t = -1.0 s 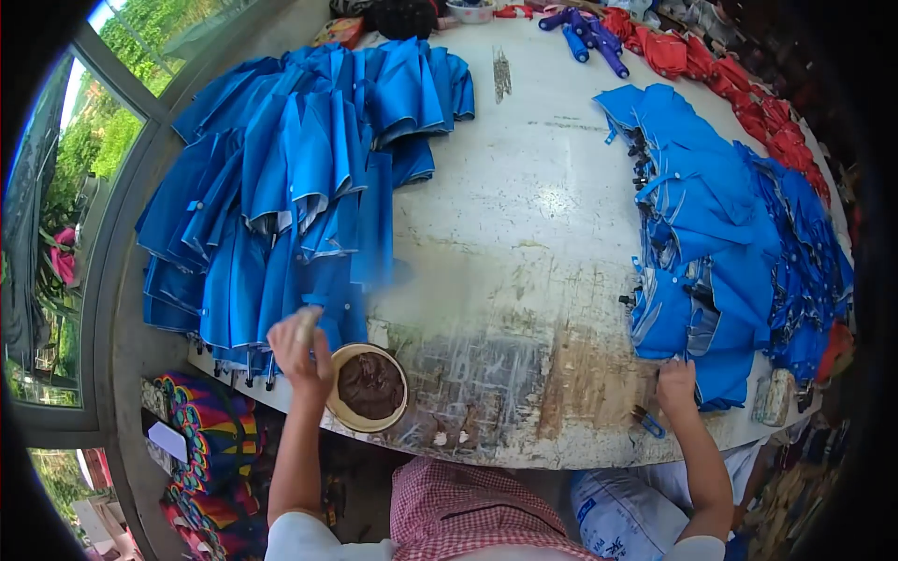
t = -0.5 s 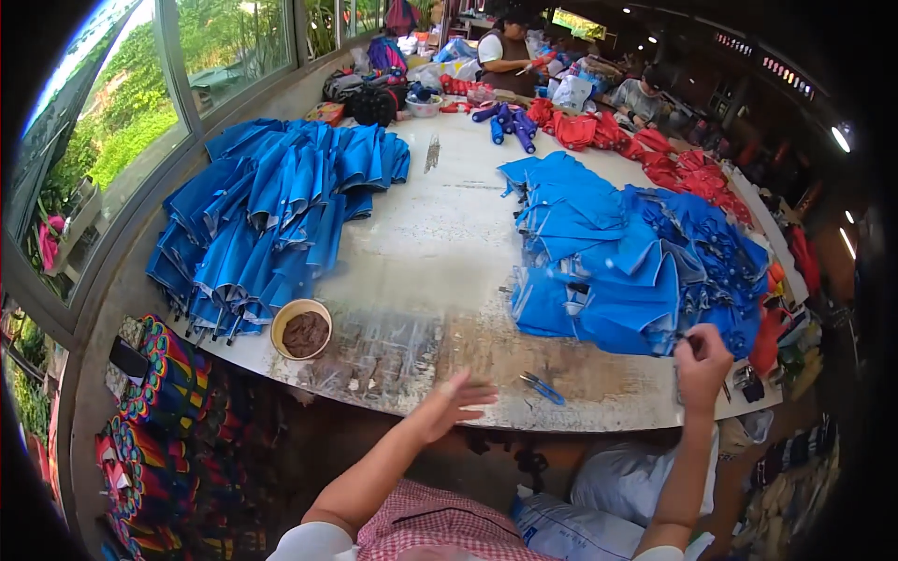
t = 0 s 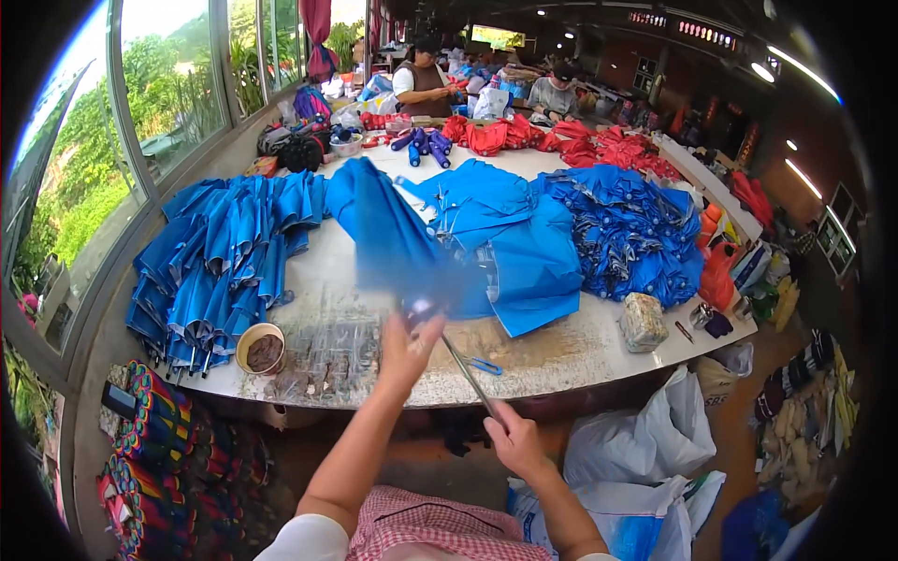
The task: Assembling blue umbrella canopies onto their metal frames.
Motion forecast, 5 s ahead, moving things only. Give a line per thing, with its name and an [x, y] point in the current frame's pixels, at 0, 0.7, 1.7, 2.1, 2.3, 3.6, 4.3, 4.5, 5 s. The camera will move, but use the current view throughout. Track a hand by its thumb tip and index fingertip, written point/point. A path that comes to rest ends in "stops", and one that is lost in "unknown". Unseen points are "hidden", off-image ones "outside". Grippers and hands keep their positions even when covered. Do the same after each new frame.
blue folding umbrella: [386, 231] [267, 255] [358, 336] [375, 374] [378, 376] [379, 380] [357, 370] [387, 375] [376, 384]
blue-handled thread snips: [483, 366] [483, 366] [483, 366] [483, 366] [482, 358] [425, 413] [509, 374] [534, 360] [534, 360]
left hand: [416, 314]/[403, 298] [285, 319]/[303, 319] [394, 417]/[398, 416] [398, 469]/[388, 461] [421, 446]/[412, 439] [424, 425]/[430, 427] [391, 472]/[398, 464] [390, 475]/[391, 469] [343, 505]/[316, 498]
right hand: [490, 421]/[492, 401] [360, 452]/[355, 430] [400, 494]/[399, 480] [484, 389]/[487, 377] [493, 365]/[492, 352] [438, 410]/[438, 403] [513, 352]/[514, 341] [451, 457]/[443, 453] [416, 467]/[420, 438]

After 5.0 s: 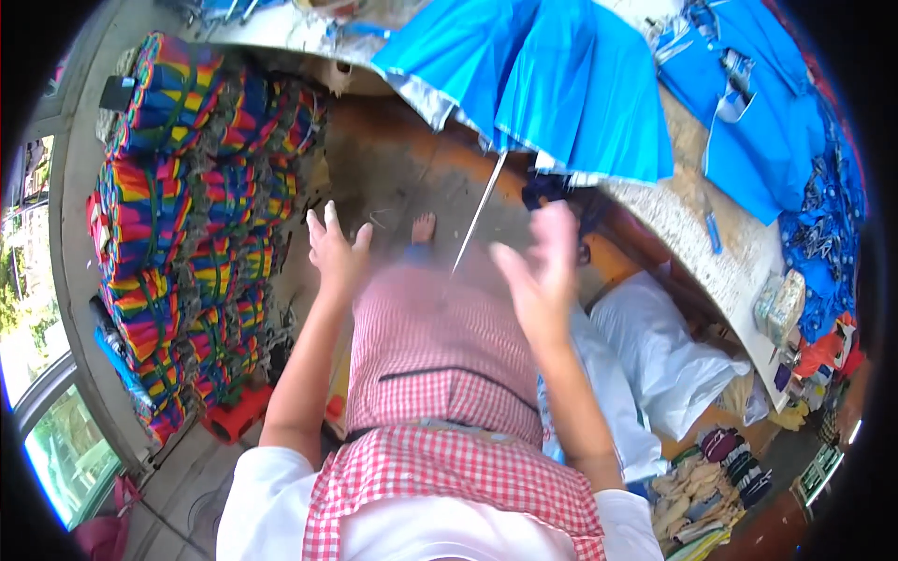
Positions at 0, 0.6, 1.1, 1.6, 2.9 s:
blue folding umbrella: [533, 87] hidden hidden outside hidden
blue folding umbrella: [747, 137] [747, 137] [747, 137] [739, 132] [103, 283]
right hand: [513, 257]/[547, 214] [669, 131]/[684, 107] [583, 67]/[589, 59] [651, 53]/[652, 51] [278, 342]/[270, 326]

